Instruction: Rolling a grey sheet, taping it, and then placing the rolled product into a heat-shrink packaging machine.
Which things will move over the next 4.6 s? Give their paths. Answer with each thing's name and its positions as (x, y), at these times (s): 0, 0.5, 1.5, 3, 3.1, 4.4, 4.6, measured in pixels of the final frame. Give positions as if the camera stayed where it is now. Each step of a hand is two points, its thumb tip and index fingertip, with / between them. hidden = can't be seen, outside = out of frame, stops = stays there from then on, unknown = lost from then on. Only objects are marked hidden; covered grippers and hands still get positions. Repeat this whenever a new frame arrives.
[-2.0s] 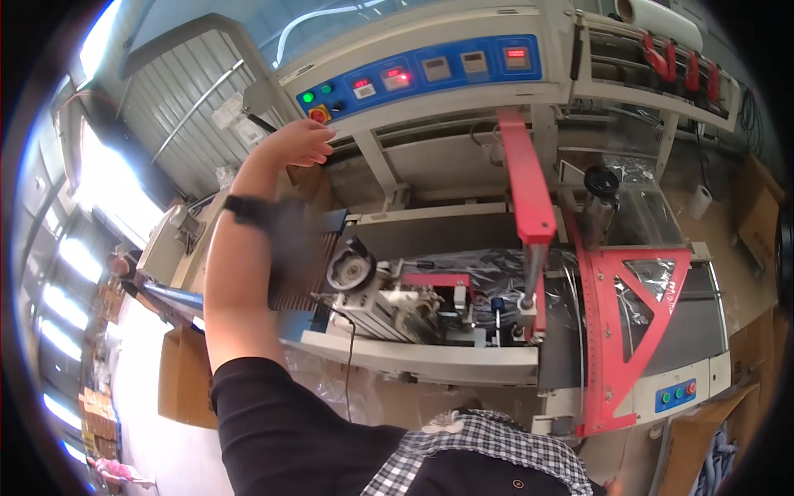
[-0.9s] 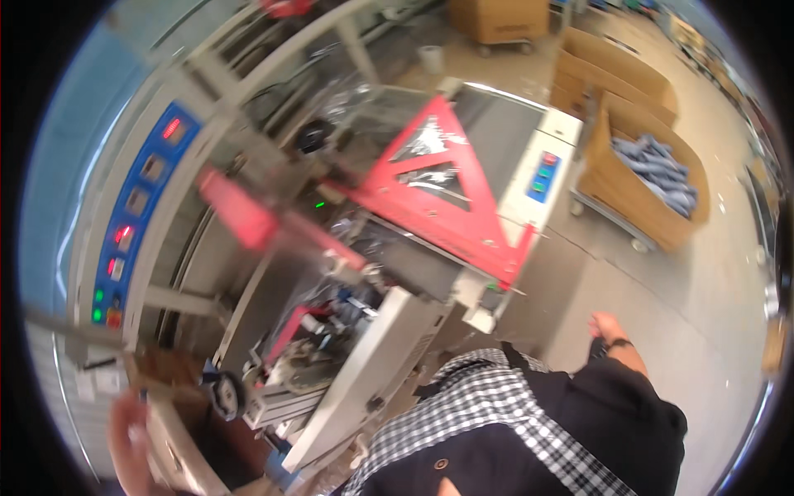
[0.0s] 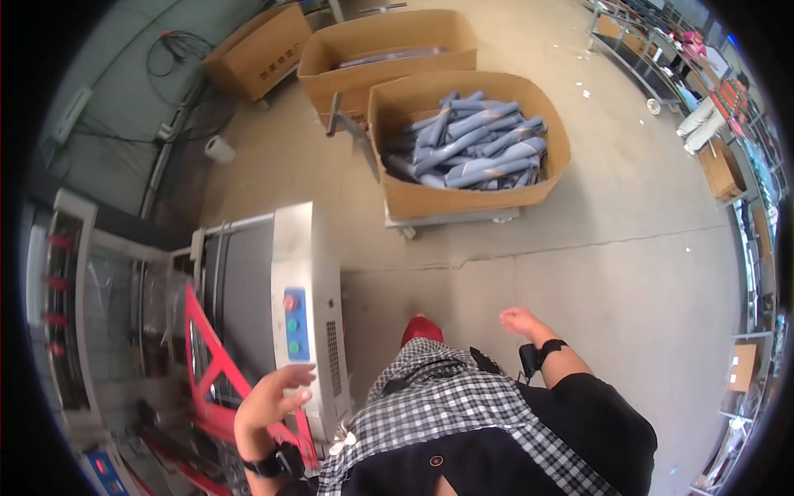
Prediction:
cart with cardboard box of grey rolls: (465, 146) (465, 146) (417, 63) (440, 76) stops
rolled grey sheet: hidden hidden hidden (436, 23) (435, 19) (337, 80) (332, 83)
left hand: (305, 390)/(304, 366) (171, 176)/(172, 169) (344, 54)/(338, 56) (383, 44)/(373, 40) (392, 40)/(382, 36) (329, 101)/(331, 104) (331, 100)/(332, 103)
right hand: (498, 311)/(498, 313) (313, 235)/(321, 235) (414, 69)/(416, 69) (433, 24)/(434, 21) (432, 22)/(434, 19) (343, 78)/(332, 77) (334, 86)/(325, 85)

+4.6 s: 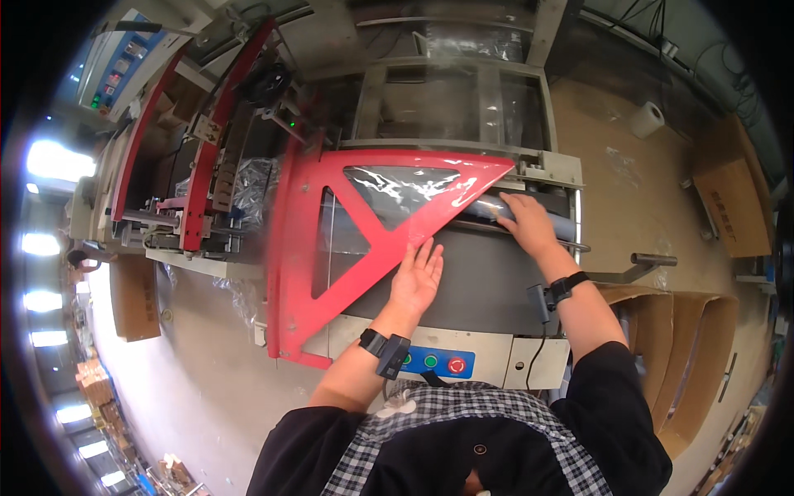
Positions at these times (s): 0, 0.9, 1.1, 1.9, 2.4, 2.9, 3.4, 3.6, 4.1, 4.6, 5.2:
crumpled clear film piece: hidden hidden hidden hidden (125, 250) (169, 196) (159, 200) (138, 213) (153, 278) (153, 289) (251, 273)
long clear film strip: hidden hidden hidden hidden hidden (209, 220) (209, 220) (209, 220) (209, 220) (215, 230) (253, 221)
left hand: (408, 243)/(422, 239) (309, 345)/(327, 340) (275, 349)/(284, 337) (293, 283)/(299, 276) (180, 286)/(184, 281) (176, 195)/(175, 178) (181, 192)/(182, 191) (157, 201)/(159, 203) (166, 299)/(171, 295) (151, 296)/(156, 295) (162, 245)/(165, 244)
right hand: (502, 219)/(504, 193) (469, 418)/(471, 416) (495, 424)/(494, 427) (369, 447)/(375, 446) (323, 442)/(325, 441) (296, 423)/(299, 422) (217, 376)/(222, 378) (217, 368)/(222, 370) (199, 308)/(214, 302) (174, 247)/(190, 249) (212, 222)/(230, 229)

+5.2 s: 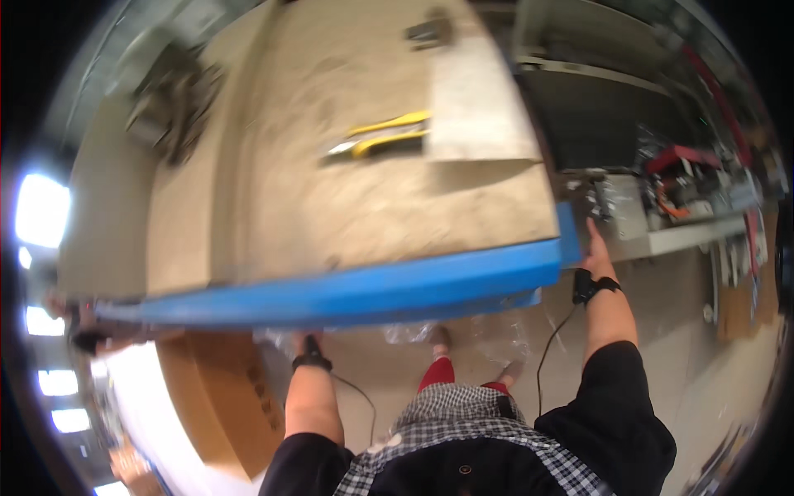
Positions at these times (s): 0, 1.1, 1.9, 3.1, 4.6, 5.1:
long clear film strip: (595, 217) (618, 253) (561, 415) (232, 476) (181, 415) (226, 361)
left hand: (308, 313)/(312, 310) (364, 347)/(375, 342) (381, 401)/(376, 392) (164, 492)/(160, 485) (119, 414)/(123, 418) (145, 392)/(141, 391)
right hand: (586, 219)/(574, 232) (622, 272)/(612, 269) (711, 399)/(693, 423) (376, 436)/(362, 441) (287, 467)/(285, 472) (261, 392)/(265, 392)

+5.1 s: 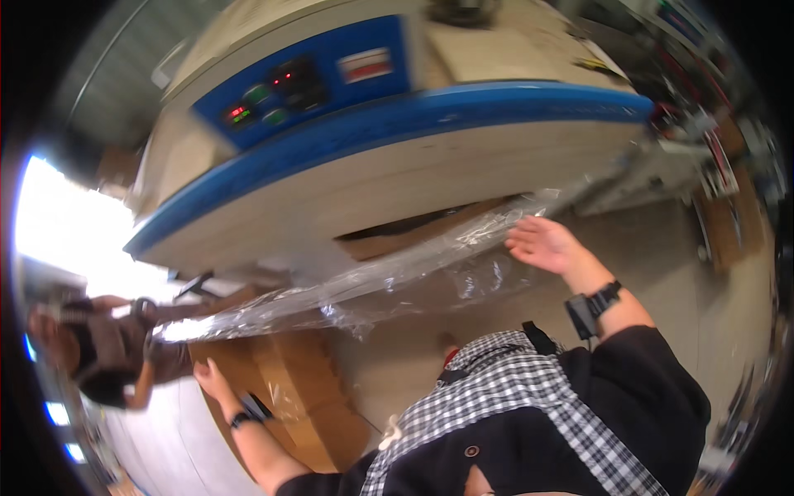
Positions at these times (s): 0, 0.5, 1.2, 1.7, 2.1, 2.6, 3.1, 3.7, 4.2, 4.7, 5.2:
long clear film strip: (372, 283) (504, 221) (635, 157) stops
twisted clear film cord: hidden hidden hidden hidden hidden (633, 134) (655, 123) (652, 176) (651, 187) (639, 185) (639, 185)
left hand: (210, 360)/(201, 362) (424, 374)/(420, 373) (636, 197)/(627, 188) (619, 153)/(613, 154) (629, 150)/(623, 149) (629, 145)/(624, 146) (651, 121)/(638, 106) (649, 201)/(643, 198) (642, 203)/(631, 197) (631, 149)/(622, 140) (633, 143)/(623, 139)
right hand: (530, 217)/(522, 227) (643, 322)/(635, 323) (680, 348)/(676, 346) (721, 312)/(717, 315) (719, 264)/(716, 268) (715, 262)/(712, 266) (710, 258)/(707, 261) stops

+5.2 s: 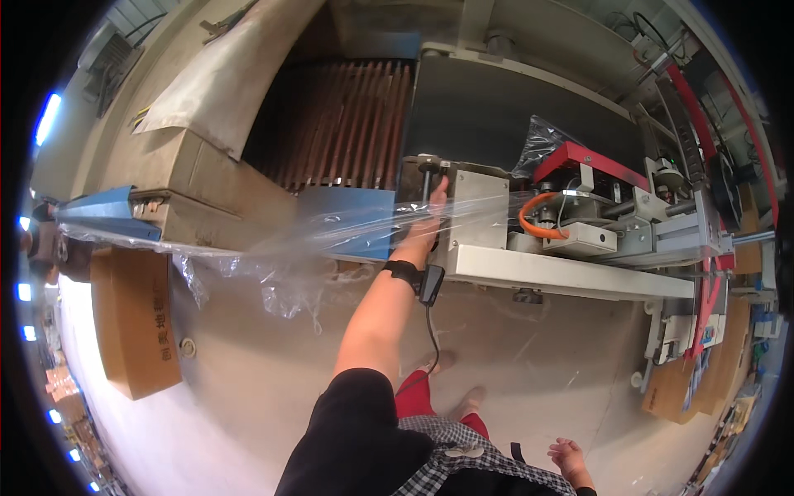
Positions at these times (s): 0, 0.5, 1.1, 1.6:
small clear film scrap: hidden (438, 195) (460, 179) (426, 267)
left hand: (450, 197)/(447, 184) (447, 198)/(445, 183) (471, 215)/(468, 175) (445, 343)/(419, 302)

